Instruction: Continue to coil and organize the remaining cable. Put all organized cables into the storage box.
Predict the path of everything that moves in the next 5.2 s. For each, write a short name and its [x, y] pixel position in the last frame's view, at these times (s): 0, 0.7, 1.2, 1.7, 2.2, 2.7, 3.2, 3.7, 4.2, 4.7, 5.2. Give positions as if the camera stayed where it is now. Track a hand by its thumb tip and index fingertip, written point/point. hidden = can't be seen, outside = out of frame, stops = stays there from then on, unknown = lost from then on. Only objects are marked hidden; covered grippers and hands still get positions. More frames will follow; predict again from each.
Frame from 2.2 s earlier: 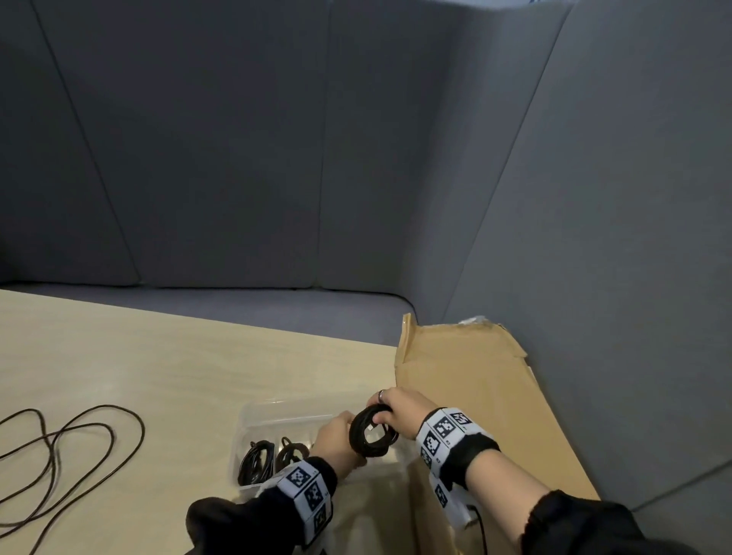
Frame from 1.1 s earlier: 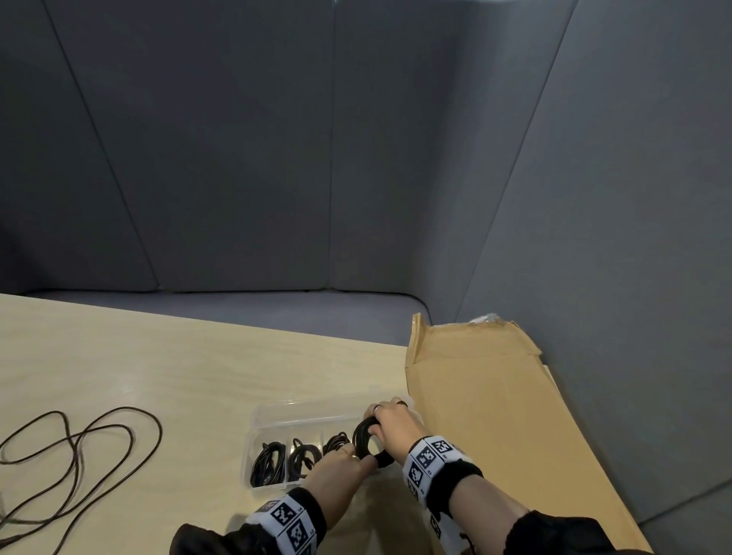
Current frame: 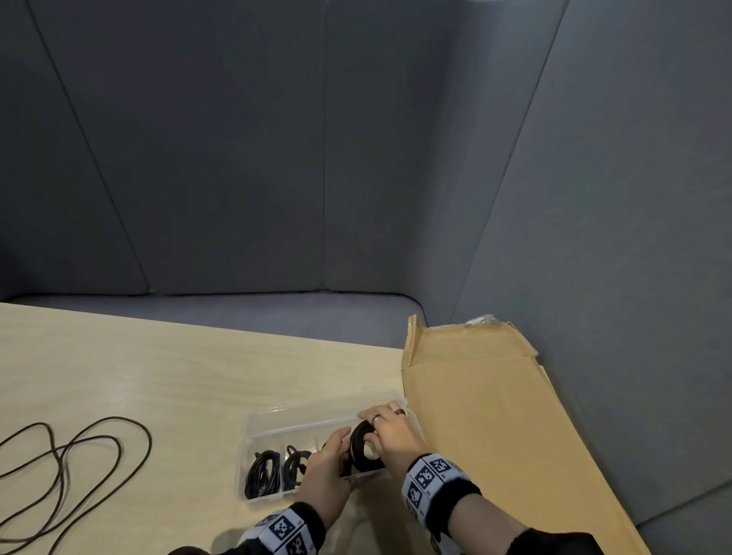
left hand: [354, 483]/[355, 432] [344, 471]/[360, 427] [342, 471]/[370, 430] [346, 471]/[374, 439] [343, 474]/[372, 429] [341, 476]/[365, 430] [346, 472]/[366, 434] [331, 477]/[358, 442] [333, 473]/[356, 443] [324, 505]/[349, 459] [331, 469]/[355, 434]
right hand: [362, 435]/[354, 421] [383, 422]/[379, 414] [376, 429]/[375, 420] [379, 439]/[376, 429] [378, 442]/[381, 454] [373, 443]/[387, 456] [381, 462]/[389, 466] [387, 468]/[376, 460] [372, 463]/[372, 430] [368, 462]/[374, 434] [381, 470]/[380, 451]

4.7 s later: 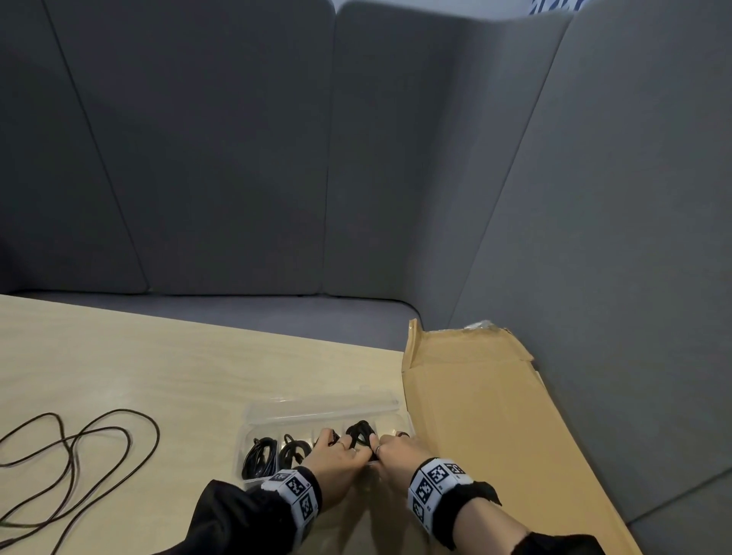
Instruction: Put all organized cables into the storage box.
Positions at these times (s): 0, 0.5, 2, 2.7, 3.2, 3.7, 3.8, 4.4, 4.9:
black cable: [360, 435] [357, 447] [343, 465] stops
black cable: [73, 471] [73, 471] [243, 421] [174, 443] [240, 492] [270, 482] [272, 479] [239, 400] [210, 373]
clear plastic storage box: [325, 442] [327, 442] [286, 489] stops
left hand: [328, 498]/[352, 455] [335, 463]/[359, 430] [62, 372]/[95, 374] [136, 335]/[202, 315] [209, 457]/[250, 532] [202, 492]/[195, 471] [204, 523]/[183, 507] [259, 419]/[279, 386] [181, 342]/[236, 301]
right hand: [370, 458]/[375, 432] [383, 466]/[381, 448] [286, 476]/[279, 470] [144, 490]/[143, 520] [269, 465]/[257, 461] [329, 492]/[331, 507] [366, 472]/[377, 490] [227, 541]/[214, 519] [274, 514]/[282, 523]

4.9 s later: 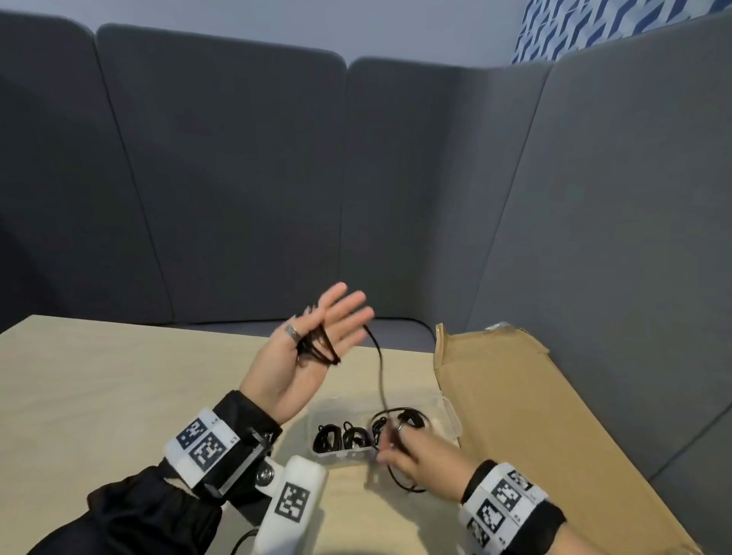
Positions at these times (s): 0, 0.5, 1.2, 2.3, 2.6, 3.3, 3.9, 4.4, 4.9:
black cable: [321, 346] [319, 380] [241, 289] [310, 333] [357, 404] [354, 408] [337, 371] [357, 400] [346, 415]
left hand: [334, 308]/[352, 287] [347, 424]/[341, 381] [260, 287]/[241, 315] [330, 317]/[332, 292] [384, 415]/[375, 433] [385, 421]/[372, 432] [352, 380]/[358, 359] [377, 363]/[387, 406] [376, 371]/[366, 426]
right hand: [372, 452]/[379, 458] [426, 418]/[429, 424] [507, 361]/[505, 374] [328, 458]/[321, 440] [388, 385]/[388, 381] [416, 384]/[410, 389] [374, 455]/[364, 468] [401, 395]/[394, 410] [373, 394]/[369, 384]

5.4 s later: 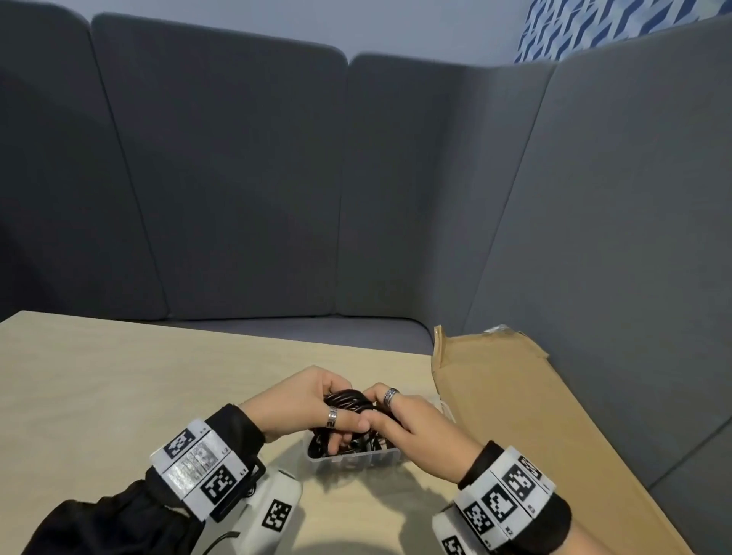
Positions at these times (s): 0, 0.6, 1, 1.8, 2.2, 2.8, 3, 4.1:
black cable: [345, 411] [353, 385] [334, 390] [363, 389] [357, 384] [351, 375] [344, 372] [354, 391]
left hand: [372, 429]/[357, 422] [342, 337]/[371, 341] [339, 344]/[344, 368] [353, 337]/[365, 361] [349, 333]/[357, 356] [338, 322]/[342, 349] [325, 314]/[332, 342] [349, 328]/[358, 354]
right hand: [360, 408]/[355, 410] [369, 382]/[359, 389] [375, 393]/[372, 398] [374, 367]/[372, 362] [379, 360]/[367, 375] [356, 384]/[373, 370] [364, 379]/[359, 373] [395, 351]/[390, 354]

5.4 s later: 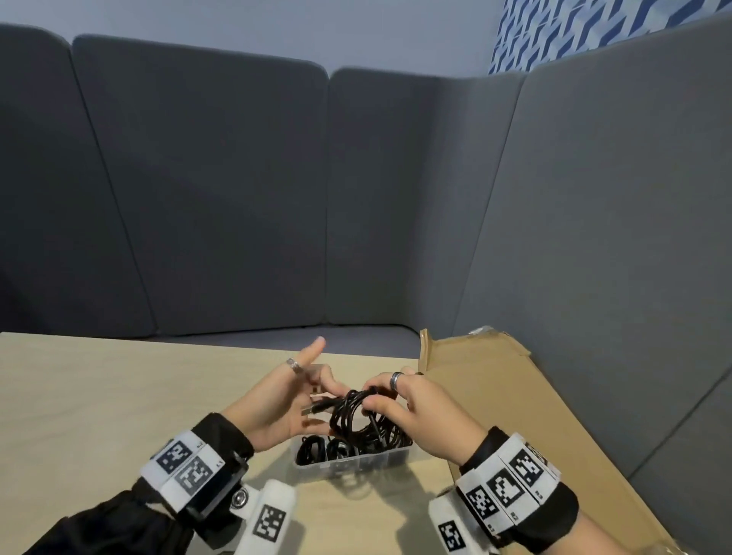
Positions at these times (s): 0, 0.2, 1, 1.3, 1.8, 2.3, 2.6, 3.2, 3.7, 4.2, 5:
black cable: [360, 419] [360, 411] [378, 467] [413, 448] [423, 430] [416, 434] [421, 440] [420, 442] [424, 443] stops
left hand: [333, 343]/[337, 391] [378, 445]/[391, 417] [397, 489]/[403, 484] [435, 467]/[428, 454] [409, 446]/[414, 421] [420, 461]/[417, 428] [392, 473]/[384, 455] [384, 459]/[375, 462] [382, 508]/[377, 492] [376, 456]/[375, 457] [354, 538]/[372, 483]
right hand: [360, 395]/[355, 390] [351, 387]/[344, 381] [369, 463]/[358, 448] [407, 443]/[400, 436] [417, 417]/[419, 418] [431, 456]/[432, 444] [440, 441]/[440, 448] [427, 424]/[421, 428] [449, 470]/[440, 456] [436, 491]/[451, 489] [433, 446]/[429, 450]

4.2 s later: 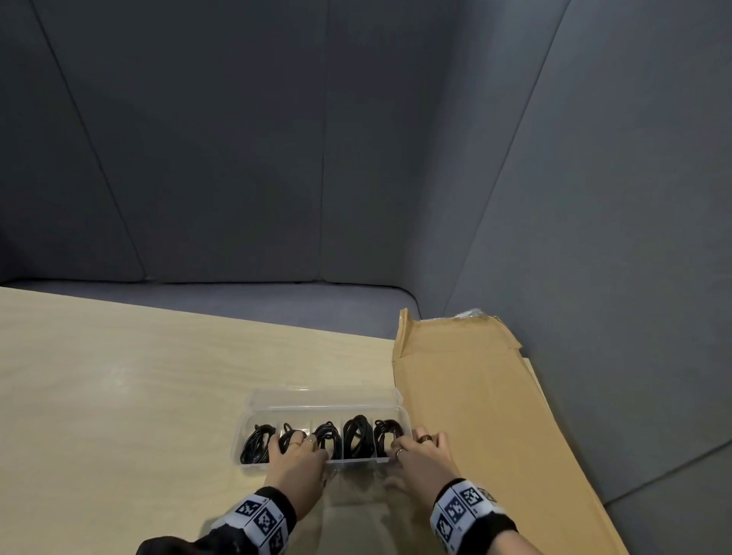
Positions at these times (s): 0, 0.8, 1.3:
left hand: [324, 459]/[325, 456] [288, 547]/[317, 487] [313, 476]/[316, 454]
right hand: [387, 502]/[406, 498] [392, 451]/[388, 453] [393, 447]/[391, 459]

